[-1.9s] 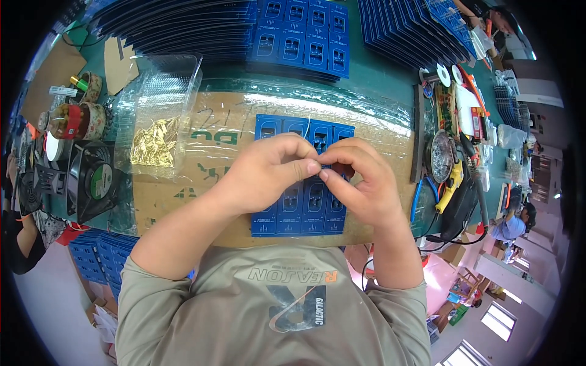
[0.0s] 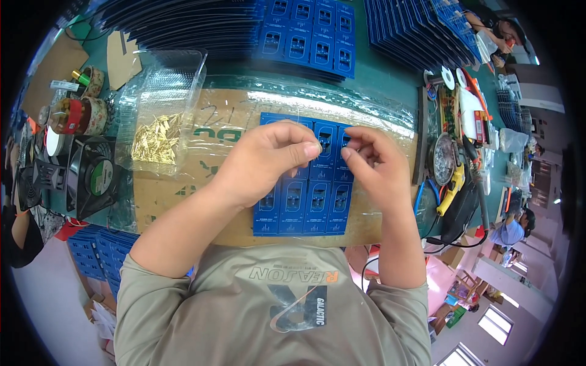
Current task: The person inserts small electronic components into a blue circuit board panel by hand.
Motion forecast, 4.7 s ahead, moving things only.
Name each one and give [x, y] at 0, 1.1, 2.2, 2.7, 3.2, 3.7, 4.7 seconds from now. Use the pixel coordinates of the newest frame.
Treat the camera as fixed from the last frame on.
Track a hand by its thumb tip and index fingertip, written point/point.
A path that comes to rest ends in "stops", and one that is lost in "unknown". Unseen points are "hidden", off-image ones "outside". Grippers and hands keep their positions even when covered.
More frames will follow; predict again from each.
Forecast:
left hand: [313, 147]/[314, 151] [308, 132]/[309, 135] [309, 135]/[312, 137] [314, 144]/[313, 145] [313, 148]/[310, 148] [307, 132]/[308, 133] [306, 130]/[309, 131]
right hand: [347, 156]/[349, 137] [338, 141]/[338, 135] [333, 154]/[336, 131] [319, 156]/[321, 129] [330, 148]/[334, 119] [337, 150]/[339, 121] [337, 152]/[337, 124]

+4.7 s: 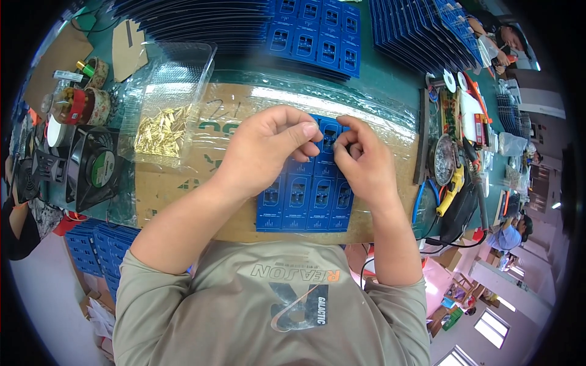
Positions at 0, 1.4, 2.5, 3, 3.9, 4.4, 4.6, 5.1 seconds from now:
right hand: [340, 150]/[341, 122] [316, 154]/[323, 117] [335, 146]/[334, 137] [320, 148]/[323, 116] [336, 135]/[334, 131] [336, 135]/[335, 132] [331, 140]/[332, 136] [340, 140]/[340, 131]

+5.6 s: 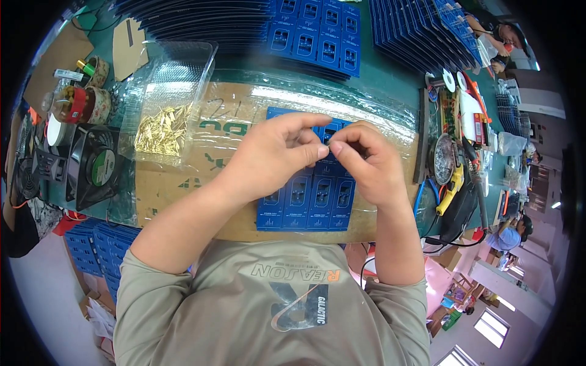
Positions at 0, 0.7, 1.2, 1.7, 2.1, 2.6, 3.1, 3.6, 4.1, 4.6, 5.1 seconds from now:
bunch of small gold metal pins: hidden hidden hidden hidden hidden [171, 120] [167, 114] [185, 104] [291, 148] [301, 141] hidden
left hand: [322, 150]/[325, 123] [317, 131]/[316, 108] [318, 132]/[316, 107] [264, 124]/[262, 110] [161, 136]/[164, 126] [164, 121]/[159, 120] [159, 114]/[155, 114] [182, 106]/[173, 103] [292, 157]/[281, 153] [294, 148]/[287, 142] [285, 116]/[282, 117]
right hand: [333, 149]/[332, 145] [337, 138]/[337, 133] [334, 142]/[333, 136] [339, 149]/[340, 139] [356, 151]/[357, 141] [358, 152]/[361, 140] [345, 153]/[346, 139] [335, 156]/[336, 142] [301, 157]/[301, 142] [312, 135]/[312, 131] [333, 124]/[328, 122]

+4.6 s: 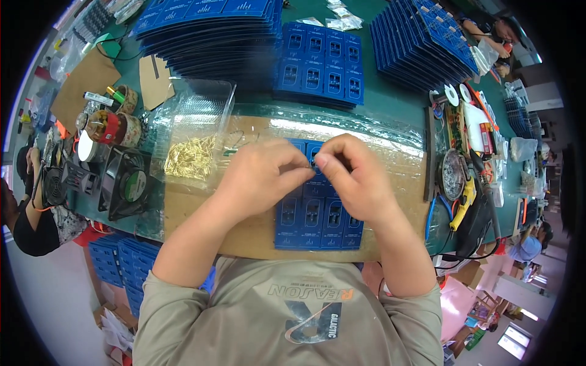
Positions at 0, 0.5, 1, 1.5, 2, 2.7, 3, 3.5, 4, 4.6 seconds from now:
left hand: [306, 174]/[300, 168] [297, 146]/[295, 147] [303, 152]/[304, 152] [303, 151]/[304, 150] [304, 152]/[304, 151] [305, 154]/[309, 159] [305, 154]/[308, 159] [308, 160]/[307, 159] [303, 150]/[305, 152] [297, 142]/[299, 146]
right hand: [320, 161]/[321, 158] [341, 150]/[337, 148] [339, 159]/[329, 149] [335, 161]/[328, 148] [330, 163]/[323, 150] [319, 171]/[317, 152] [311, 170]/[314, 143] [315, 169]/[312, 140] [303, 168]/[309, 136] [298, 162]/[305, 134]

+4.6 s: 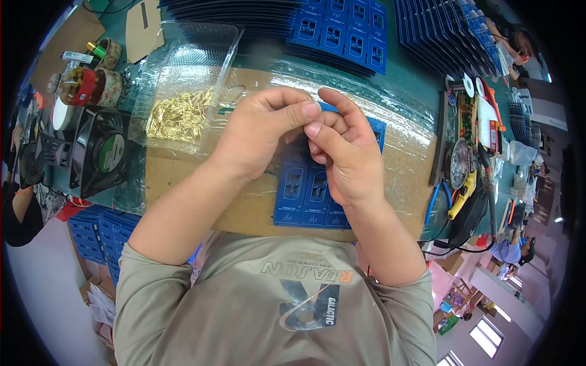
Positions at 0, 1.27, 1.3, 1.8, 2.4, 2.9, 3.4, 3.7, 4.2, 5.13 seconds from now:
left hand: [314, 104]/[315, 109] [309, 95]/[311, 106] [310, 95]/[312, 106] [315, 105]/[320, 107] [317, 105]/[320, 106] [309, 94]/[312, 97] [309, 96]/[312, 99] [308, 95]/[312, 100] stops
right hand: [312, 127]/[319, 96] [340, 137]/[335, 118] [339, 137]/[334, 119] [335, 136]/[335, 113] [313, 125]/[320, 87] [343, 122]/[340, 114] [339, 127]/[337, 120] [339, 129]/[336, 123] [329, 130]/[330, 108] [331, 124]/[328, 114]

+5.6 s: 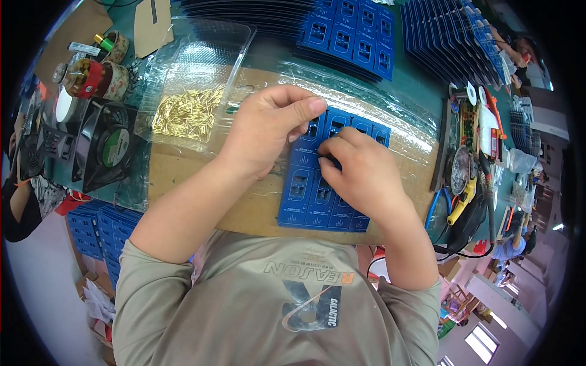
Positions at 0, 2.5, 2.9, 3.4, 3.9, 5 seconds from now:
right hand: [329, 160]/[329, 153] [342, 130]/[339, 116] [338, 133]/[340, 130] [340, 134]/[343, 131] [347, 128]/[346, 123] [346, 132]/[345, 124]

